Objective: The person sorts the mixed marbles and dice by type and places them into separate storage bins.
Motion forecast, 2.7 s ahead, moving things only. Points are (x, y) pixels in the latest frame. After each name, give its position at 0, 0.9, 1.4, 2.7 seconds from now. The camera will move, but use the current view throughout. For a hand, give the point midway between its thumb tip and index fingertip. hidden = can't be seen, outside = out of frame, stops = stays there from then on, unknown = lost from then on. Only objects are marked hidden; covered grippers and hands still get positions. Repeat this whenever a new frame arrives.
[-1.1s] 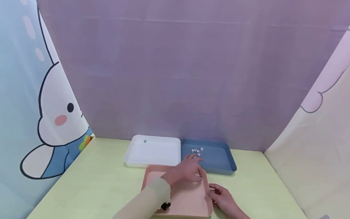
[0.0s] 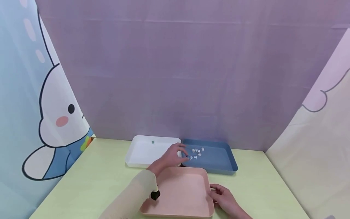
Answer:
blue marble: (189, 158) (177, 156) stops
left hand: (187, 158) (176, 157) (178, 157) (169, 161)

